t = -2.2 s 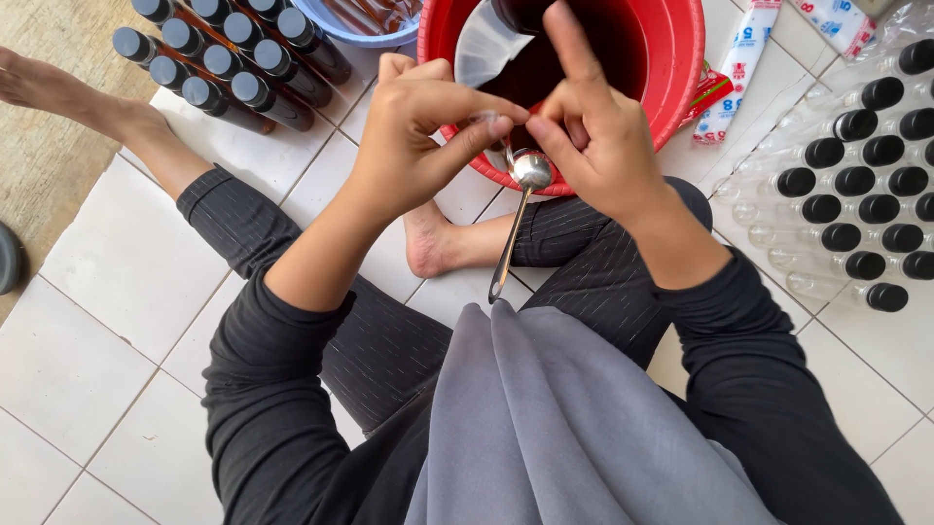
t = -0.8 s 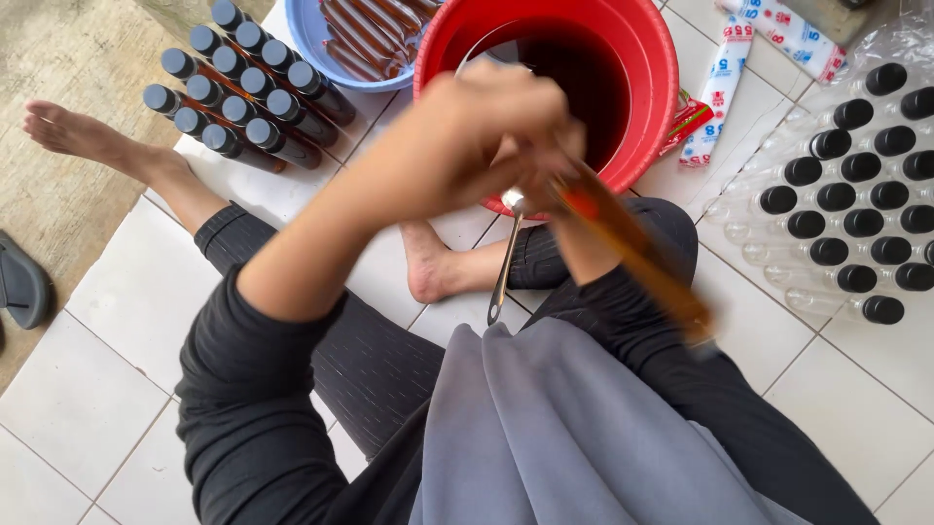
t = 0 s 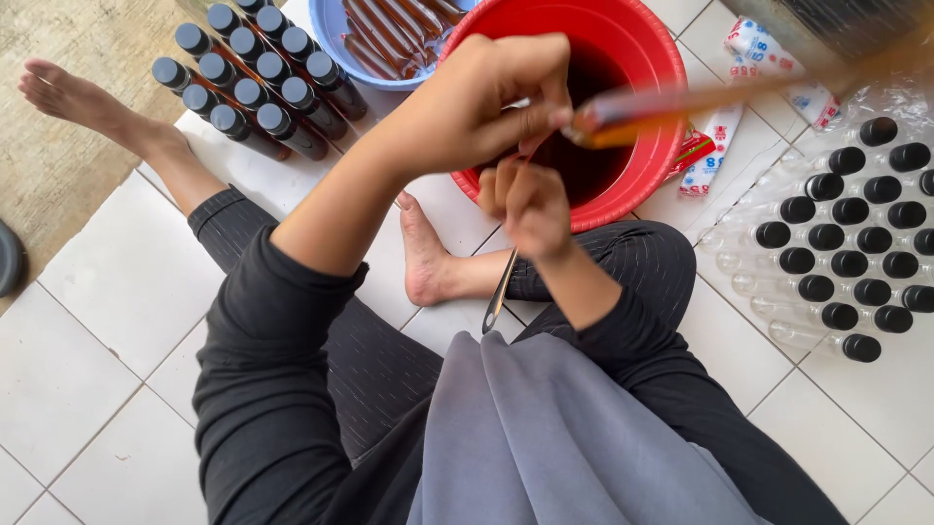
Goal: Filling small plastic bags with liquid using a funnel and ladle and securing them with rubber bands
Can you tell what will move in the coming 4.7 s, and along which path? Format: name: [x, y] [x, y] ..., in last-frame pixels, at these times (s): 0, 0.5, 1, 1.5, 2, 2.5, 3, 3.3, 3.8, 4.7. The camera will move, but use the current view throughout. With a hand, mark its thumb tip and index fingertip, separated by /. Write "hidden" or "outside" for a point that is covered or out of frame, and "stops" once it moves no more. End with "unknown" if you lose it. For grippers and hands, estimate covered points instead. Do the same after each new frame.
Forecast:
narrow plastic bag of brown liquid: [715, 95] [475, 233] [529, 40] [540, 246] [492, 186] [481, 193] [492, 182] [488, 174] [399, 248] [432, 195]
red rubber band: [528, 152] [516, 145] [506, 138] [507, 138] [508, 138] [510, 138] [506, 152] [518, 143] [492, 159] [446, 186]
left hand: [569, 107]/[543, 112] [532, 144]/[510, 146] [508, 124]/[491, 128] [501, 155]/[481, 160] [487, 169]/[470, 174] [498, 158]/[482, 170] [498, 178]/[477, 188] [478, 177]/[457, 190] [431, 191]/[409, 202] [430, 194]/[429, 198]
right hand: [520, 191]/[525, 185] [543, 155]/[553, 143] [513, 205]/[532, 189] [493, 222]/[510, 218] [537, 168]/[536, 154] [523, 129]/[518, 88] [496, 124]/[522, 63] [495, 163]/[522, 77] [408, 215]/[425, 122] [433, 195]/[466, 139]

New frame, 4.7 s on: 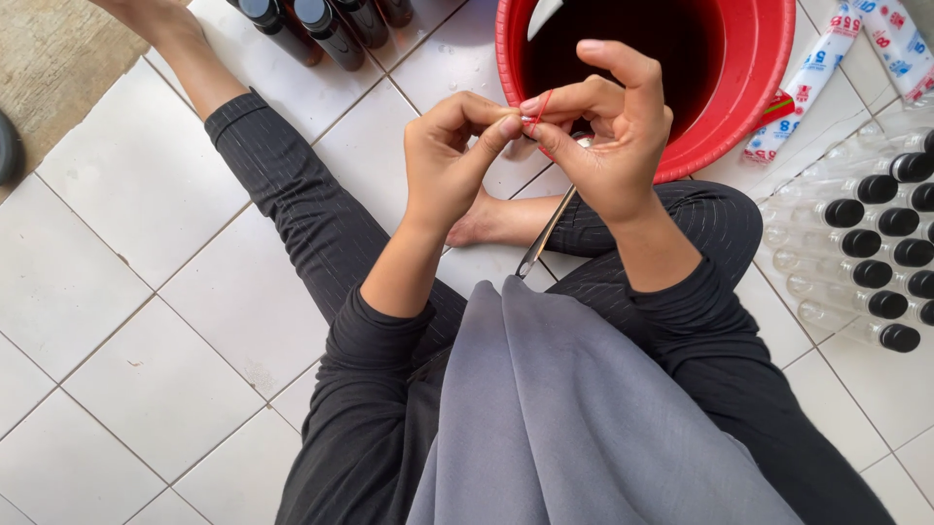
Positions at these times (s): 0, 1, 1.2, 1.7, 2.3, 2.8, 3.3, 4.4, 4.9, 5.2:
narrow plastic bag of brown liquid: [520, 122] [553, 130] [555, 126] [558, 127] [557, 130] [558, 131] [559, 134] [566, 128] stops
left hand: [516, 121]/[512, 127] [534, 94]/[542, 101] [548, 87]/[558, 89] [546, 99]/[558, 98] [542, 115]/[535, 112] [563, 116]/[528, 108] [561, 122]/[533, 106] [551, 109]/[546, 110] [574, 105]/[571, 60] [573, 105]/[570, 58]
right hand: [518, 122]/[583, 54] [548, 107]/[564, 28] [555, 104]/[573, 29] [568, 98]/[570, 58] [557, 116]/[557, 108] [552, 106]/[554, 107] [559, 105]/[567, 107] [572, 107]/[570, 108] [584, 91]/[584, 98] [581, 91]/[589, 103]

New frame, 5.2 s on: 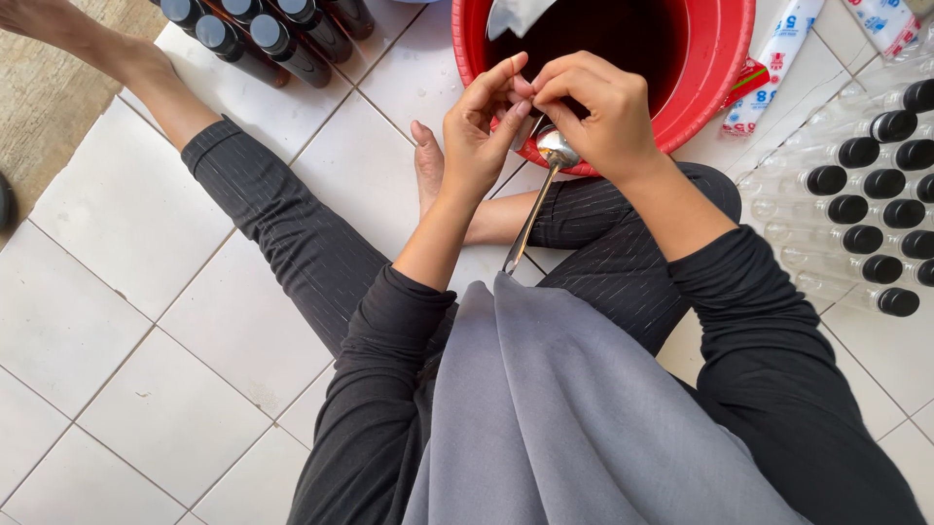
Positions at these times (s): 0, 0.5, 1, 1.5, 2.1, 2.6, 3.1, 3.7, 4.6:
left hand: [528, 104]/[519, 58] [520, 102]/[532, 72] [508, 102]/[535, 85] [496, 110]/[514, 125] [507, 113]/[528, 108] [513, 109]/[523, 97] [495, 100]/[529, 93] [511, 118]/[513, 113] [499, 120]/[503, 119]
right hand: [530, 91]/[539, 102] [526, 108]/[550, 126] [527, 107]/[528, 95] [517, 114]/[524, 108] [516, 104]/[516, 106] [511, 114]/[518, 110] [523, 103]/[518, 107] [511, 116]/[514, 119] [506, 121]/[510, 112]

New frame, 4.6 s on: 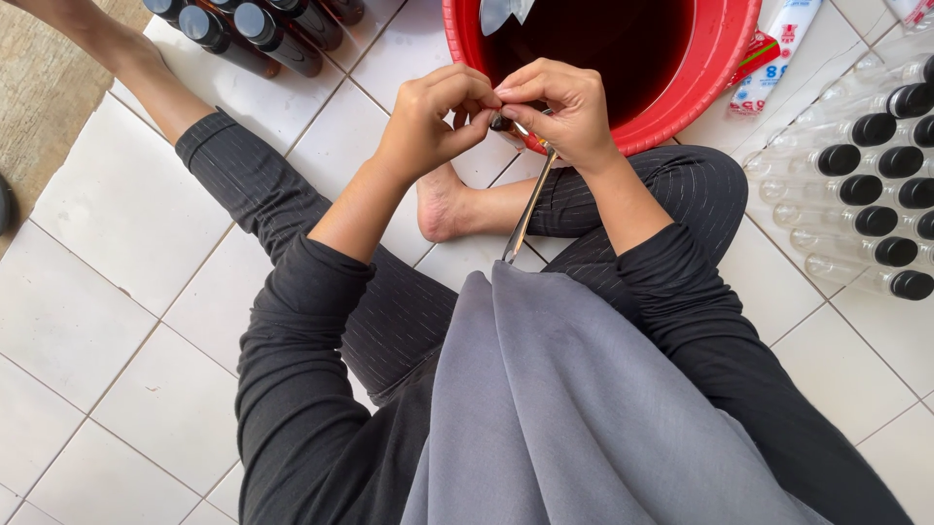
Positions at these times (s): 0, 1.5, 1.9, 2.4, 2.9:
narrow plastic bag of brown liquid: [505, 125] [512, 120] [508, 125] [519, 132] [520, 151]
left hand: [490, 108]/[493, 108] [508, 102]/[499, 109] [494, 106]/[494, 118] [511, 108]/[512, 109] [505, 115]/[508, 113]
right hand: [497, 110]/[501, 100] [528, 102]/[533, 111] [528, 104]/[536, 104] [541, 91]/[547, 45] [516, 86]/[558, 20]

